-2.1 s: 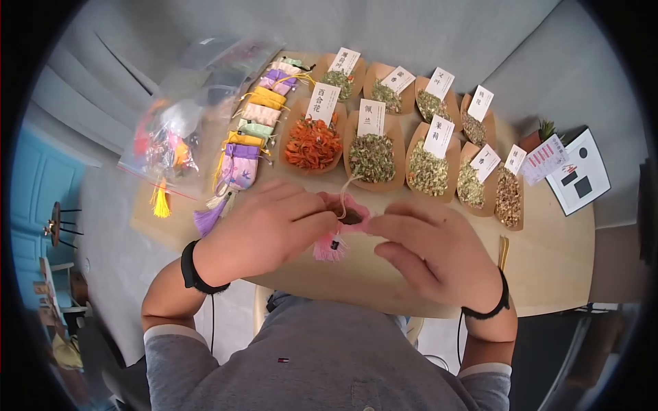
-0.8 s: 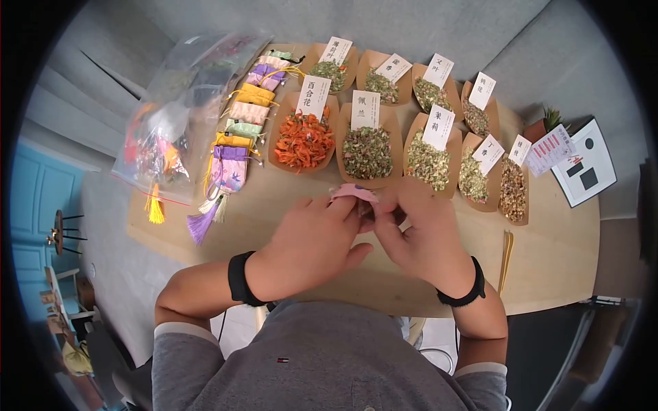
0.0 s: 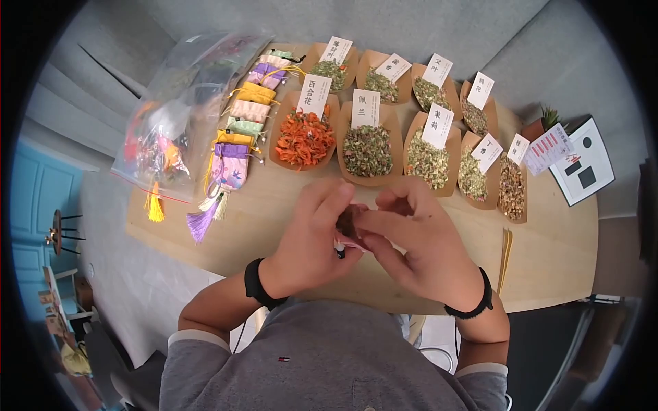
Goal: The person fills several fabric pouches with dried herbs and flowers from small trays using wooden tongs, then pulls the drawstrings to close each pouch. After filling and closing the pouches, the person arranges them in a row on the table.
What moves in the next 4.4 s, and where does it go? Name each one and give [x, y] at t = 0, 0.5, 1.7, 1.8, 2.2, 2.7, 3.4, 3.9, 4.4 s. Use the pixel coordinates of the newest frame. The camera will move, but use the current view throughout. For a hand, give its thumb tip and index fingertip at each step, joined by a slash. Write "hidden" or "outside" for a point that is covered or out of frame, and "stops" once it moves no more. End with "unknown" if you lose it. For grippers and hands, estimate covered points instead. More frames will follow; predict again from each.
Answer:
pink fabric pouch: [351, 228] [347, 232] [195, 225] [204, 224] [272, 185] [270, 134] [270, 145] stops
wooden tongs: [505, 261] [505, 261] [473, 215] [425, 189] [332, 130] [327, 130] [326, 113] [318, 130] [320, 110]
left hand: [357, 241]/[346, 181] [353, 248]/[350, 187] [235, 240]/[195, 180] [237, 245]/[204, 180] [282, 201]/[264, 162] [281, 154]/[260, 109] [277, 165]/[259, 116] stops
right hand: [374, 241]/[366, 230] [374, 229]/[372, 218] [485, 242]/[485, 230] [443, 213]/[442, 200] [354, 146]/[352, 133] [348, 142]/[346, 133] [353, 129]/[348, 118] [342, 141]/[337, 134] [348, 127]/[344, 115]

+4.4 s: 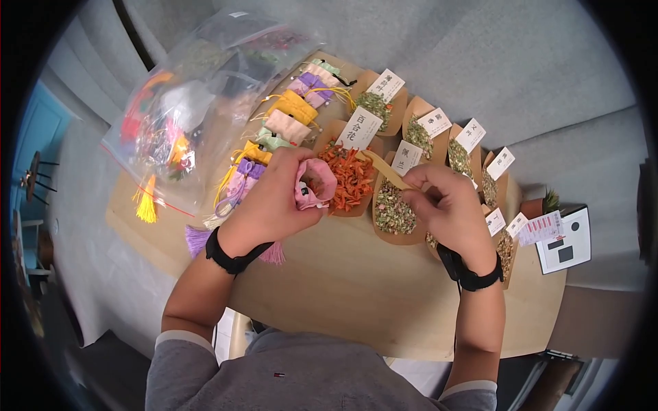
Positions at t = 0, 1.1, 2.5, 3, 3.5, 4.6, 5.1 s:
wooden tongs: [392, 175] [370, 190] [347, 200] [388, 192] [364, 200] [391, 191] [383, 194]
left hand: [319, 210]/[314, 154] [317, 212]/[309, 155] [324, 215]/[323, 165] [312, 211]/[312, 154] stops
right hand: [409, 198]/[409, 185] [387, 206]/[385, 196] [367, 210]/[370, 202] [408, 212]/[410, 197] [385, 215]/[382, 208] [412, 208]/[416, 196] [396, 206]/[397, 202]

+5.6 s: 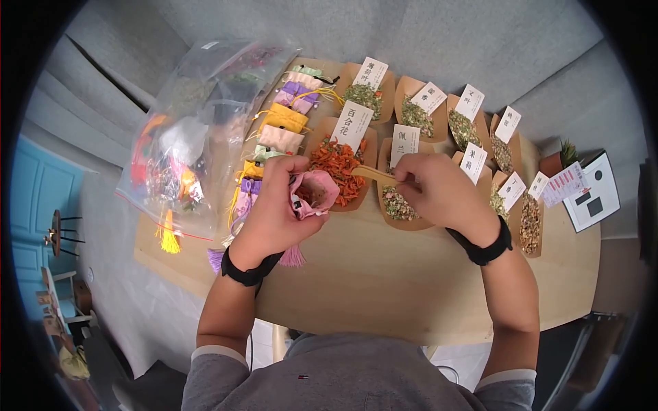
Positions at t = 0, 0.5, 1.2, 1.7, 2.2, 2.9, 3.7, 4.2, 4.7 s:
wooden tongs: [383, 178] [370, 175] [378, 180] [372, 181] [381, 171] [369, 180] [340, 200] [373, 154] [364, 169]
right hand: [406, 188]/[408, 184] [396, 190]/[398, 180] [396, 189]/[398, 183] [401, 192]/[405, 182] [396, 182]/[400, 173] [389, 189]/[388, 182] [363, 204]/[365, 194] [397, 173]/[397, 162] [383, 179]/[383, 171]

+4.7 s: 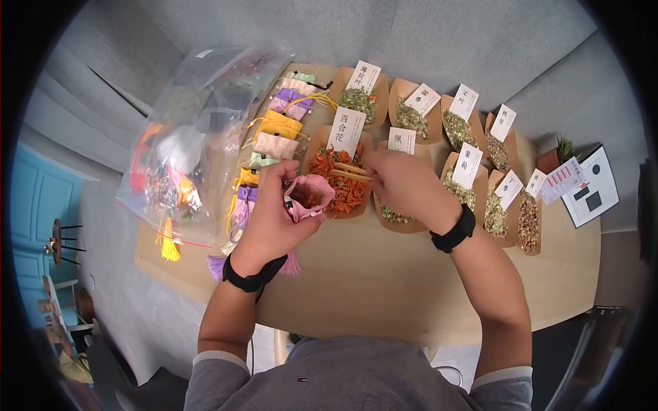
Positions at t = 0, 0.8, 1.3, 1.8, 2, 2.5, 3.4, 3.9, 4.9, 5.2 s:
wooden tongs: [359, 174] [368, 179] [367, 161] [348, 165] [354, 161] [356, 182] [382, 173] [363, 188] [340, 190] [348, 188]
left hand: [312, 214]/[292, 163] [319, 217]/[293, 167] [309, 212]/[290, 163] [317, 216]/[291, 163] [316, 216]/[293, 161] [314, 215]/[293, 158] [315, 220]/[298, 176] stops
right hand: [378, 182]/[377, 175] [401, 187]/[401, 176] [389, 173]/[390, 159] [370, 171]/[365, 162] [374, 169]/[374, 161] [388, 184]/[385, 173] [401, 180]/[403, 175] [387, 191]/[386, 186] [365, 193]/[360, 181] [374, 191]/[371, 184]

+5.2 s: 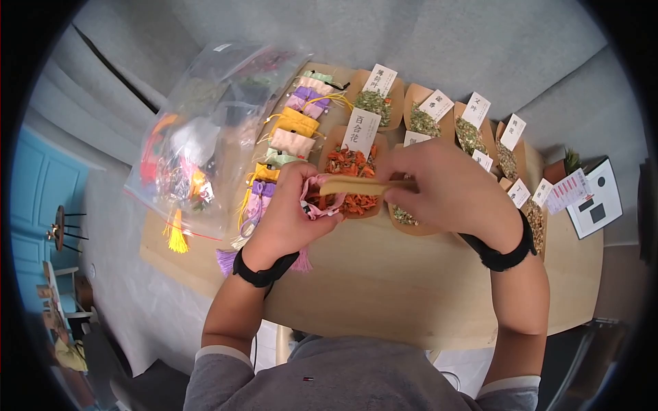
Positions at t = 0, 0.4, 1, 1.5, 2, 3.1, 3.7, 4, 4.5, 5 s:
wooden tongs: [367, 187] [391, 168] [381, 198] [400, 170] [348, 197] [387, 188] [396, 174] [378, 189] [368, 187] [389, 191]
right hand: [393, 191]/[389, 184] [415, 177]/[413, 171] [409, 205]/[401, 196] [427, 183]/[424, 172] [373, 202]/[370, 193] [408, 192]/[410, 190] [418, 182]/[414, 173] [406, 191]/[402, 181] [390, 190]/[389, 183] [411, 198]/[409, 190]

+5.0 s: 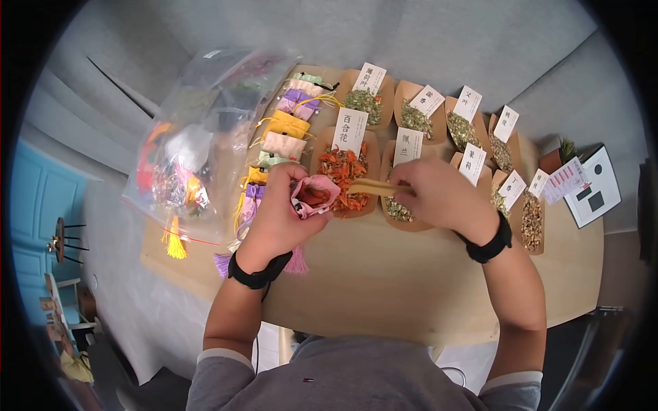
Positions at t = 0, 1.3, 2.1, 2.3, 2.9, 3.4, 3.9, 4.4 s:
wooden tongs: [380, 188] [353, 184] [360, 192] [361, 183] [363, 168] [359, 185] [347, 192] [355, 197]
right hand: [403, 194]/[401, 187] [375, 194]/[374, 186] [376, 197]/[374, 189] [383, 192]/[379, 185] [388, 176]/[386, 164] [382, 188]/[383, 181] [378, 194]/[377, 182] [377, 205]/[377, 197]

